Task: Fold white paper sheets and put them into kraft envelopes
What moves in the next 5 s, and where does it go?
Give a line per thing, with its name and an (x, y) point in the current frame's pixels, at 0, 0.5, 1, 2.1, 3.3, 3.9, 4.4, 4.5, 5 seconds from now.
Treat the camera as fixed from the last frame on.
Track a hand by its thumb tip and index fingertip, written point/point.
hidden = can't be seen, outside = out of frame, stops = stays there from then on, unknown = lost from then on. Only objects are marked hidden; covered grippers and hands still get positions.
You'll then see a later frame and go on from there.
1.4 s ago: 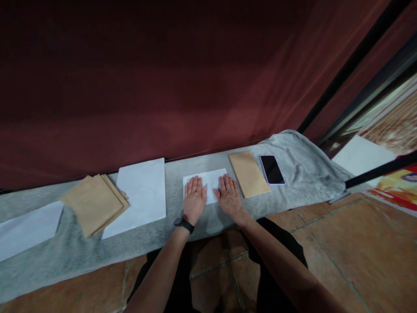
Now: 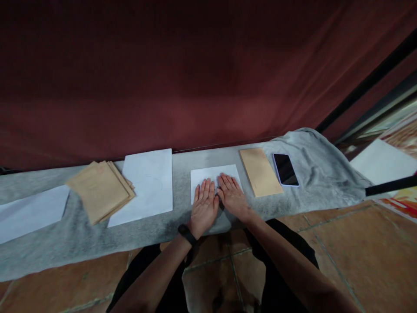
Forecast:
left hand: (216, 199)/(215, 185) (210, 198)/(201, 184) (218, 198)/(216, 184) (229, 186)/(228, 176) (217, 187)/(215, 175) (218, 198)/(214, 183) (194, 183)/(193, 178) (193, 183)/(190, 178) (194, 175)/(197, 173)
right hand: (219, 190)/(219, 177) (224, 190)/(228, 176) (223, 196)/(224, 183) (221, 199)/(220, 185) (226, 183)/(228, 173) (224, 179)/(232, 168) (211, 197)/(213, 183) (210, 199)/(213, 183) (213, 191)/(209, 178)

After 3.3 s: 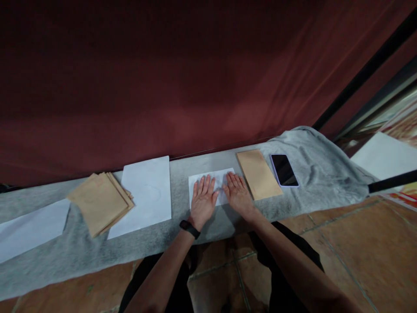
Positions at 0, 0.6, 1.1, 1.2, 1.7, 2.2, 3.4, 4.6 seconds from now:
folded white paper sheet: (214, 188) (214, 188) (213, 189) (214, 188) (216, 185) (221, 180) (216, 189) (216, 189)
left hand: (215, 192)/(213, 180) (217, 203)/(212, 188) (192, 190)/(191, 184) (191, 189)/(188, 184) (191, 182)/(194, 179) (209, 191)/(206, 183) (222, 199)/(222, 184) (215, 192)/(209, 180)
right hand: (224, 188)/(227, 176) (223, 183)/(230, 171) (210, 203)/(211, 188) (209, 204)/(211, 188) (211, 197)/(207, 183) (237, 178)/(233, 172) (221, 195)/(220, 182) (220, 184)/(225, 172)

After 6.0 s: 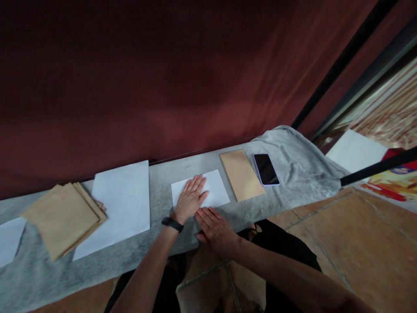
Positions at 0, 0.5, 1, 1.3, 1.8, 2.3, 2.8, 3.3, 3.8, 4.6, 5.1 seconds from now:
left hand: (206, 193)/(206, 180) (209, 212)/(211, 198) (209, 223)/(208, 204) (191, 209)/(182, 193) (189, 201)/(188, 187) (187, 193)/(181, 182) (209, 208)/(208, 193) (220, 225)/(216, 204) (211, 237)/(214, 226) (195, 206)/(194, 192) (202, 226)/(202, 209)
right hand: (197, 236)/(195, 217) (209, 207)/(203, 196) (207, 192)/(206, 181) (207, 189)/(212, 176) (195, 205)/(193, 192) (196, 219)/(194, 203) (210, 199)/(209, 187) (206, 191)/(206, 179) (199, 205)/(196, 193) (200, 240)/(196, 220) (208, 222)/(208, 207)

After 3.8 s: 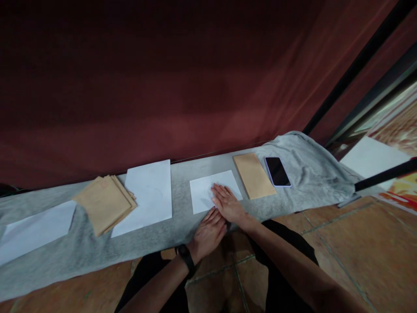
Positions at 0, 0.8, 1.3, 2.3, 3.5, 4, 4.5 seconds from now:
left hand: (225, 227)/(228, 219) (210, 200)/(209, 188) (217, 218)/(217, 204) (225, 221)/(225, 204) (222, 191)/(217, 180) (221, 201)/(220, 188) (208, 214)/(203, 201)
right hand: (214, 200)/(211, 189) (215, 230)/(212, 212) (222, 215)/(222, 202) (221, 180)/(224, 170) (217, 222)/(215, 207) (223, 228)/(216, 210) (223, 214)/(217, 203)

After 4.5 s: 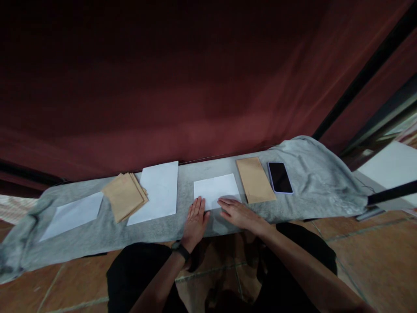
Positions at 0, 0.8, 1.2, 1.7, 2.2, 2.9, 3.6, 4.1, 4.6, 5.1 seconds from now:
folded white paper sheet: (216, 191) (216, 191) (216, 191) (216, 191) (216, 192) (210, 204) (216, 194) (216, 193) (211, 190) (214, 187)
left hand: (208, 213)/(205, 201) (220, 195)/(220, 185) (219, 192)/(220, 181) (206, 205)/(202, 194) (201, 195)/(198, 191) (207, 220)/(202, 214) (213, 220)/(212, 217) (202, 212)/(202, 205) (201, 197)/(200, 194) (203, 190)/(199, 182)
right hand: (221, 215)/(217, 204) (217, 225)/(215, 209) (218, 224)/(214, 208) (220, 221)/(216, 208) (220, 222)/(215, 208) (224, 212)/(215, 203) (228, 210)/(217, 203) (232, 207)/(219, 202) (225, 192)/(224, 197) (229, 185)/(230, 186)

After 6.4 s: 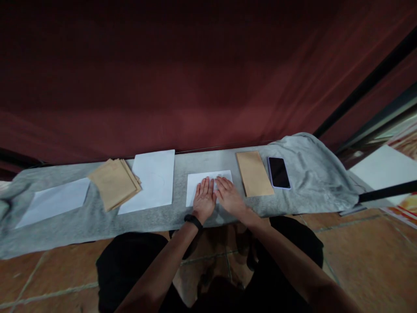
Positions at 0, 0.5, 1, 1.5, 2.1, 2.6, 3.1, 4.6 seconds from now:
left hand: (213, 193)/(212, 181) (200, 190)/(194, 179) (216, 188)/(215, 177) (212, 185)/(214, 176) (202, 194)/(197, 182) (218, 199)/(219, 187) (216, 188)/(213, 177) (198, 194)/(190, 185)
right hand: (217, 191)/(215, 182) (216, 184)/(222, 173) (215, 193)/(213, 182) (204, 220)/(204, 203) (218, 204)/(216, 193) (227, 193)/(225, 183) (230, 190)/(233, 182) (232, 189)/(234, 176)

